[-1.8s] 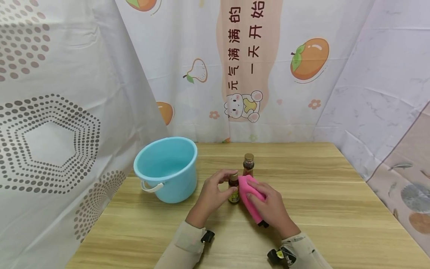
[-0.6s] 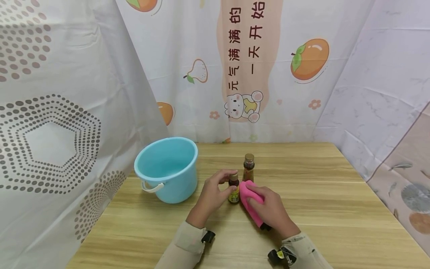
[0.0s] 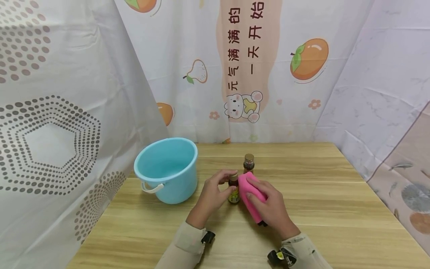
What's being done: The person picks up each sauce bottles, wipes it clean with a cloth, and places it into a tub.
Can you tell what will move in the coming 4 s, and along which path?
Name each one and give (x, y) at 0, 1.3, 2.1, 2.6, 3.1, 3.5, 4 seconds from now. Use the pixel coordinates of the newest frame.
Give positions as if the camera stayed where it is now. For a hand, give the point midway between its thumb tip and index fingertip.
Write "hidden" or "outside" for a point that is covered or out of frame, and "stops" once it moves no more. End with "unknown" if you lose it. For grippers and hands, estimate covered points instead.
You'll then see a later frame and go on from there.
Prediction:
pink cleaning cloth: (251, 197) (251, 203) (251, 205) (251, 199) (251, 198) (251, 202) (251, 205)
right hand: (246, 188) (246, 194) (246, 198) (246, 190) (246, 188) (246, 192) (247, 196)

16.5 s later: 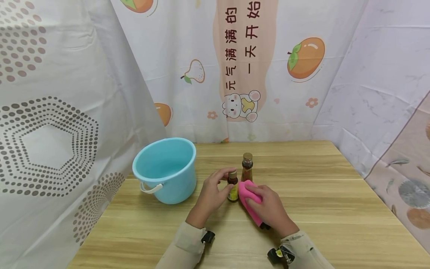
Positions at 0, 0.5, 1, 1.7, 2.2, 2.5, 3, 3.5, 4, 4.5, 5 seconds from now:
sauce bottle with yellow label: (232, 187) (232, 187) (232, 187) (233, 187) (233, 187) (233, 187) (232, 185) (230, 183) (228, 173) (217, 152) (199, 135)
left hand: (234, 178) (234, 179) (233, 179) (234, 179) (236, 180) (236, 179) (234, 177) (232, 176) (229, 164) (218, 144) (198, 123)

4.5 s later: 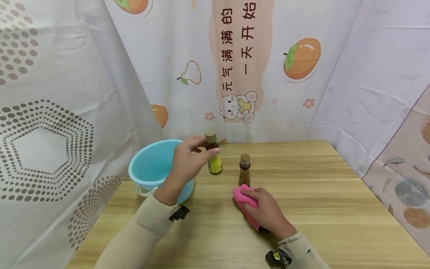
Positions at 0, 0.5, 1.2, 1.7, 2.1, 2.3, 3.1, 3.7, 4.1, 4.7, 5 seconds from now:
sauce bottle with yellow label: (214, 154) (196, 136) (179, 133) (175, 140) (174, 146) (174, 148) (177, 158) (177, 162) stops
left hand: (215, 145) (194, 125) (175, 120) (172, 128) (171, 136) (170, 138) (173, 151) (174, 155) (173, 156) (173, 154) (173, 153)

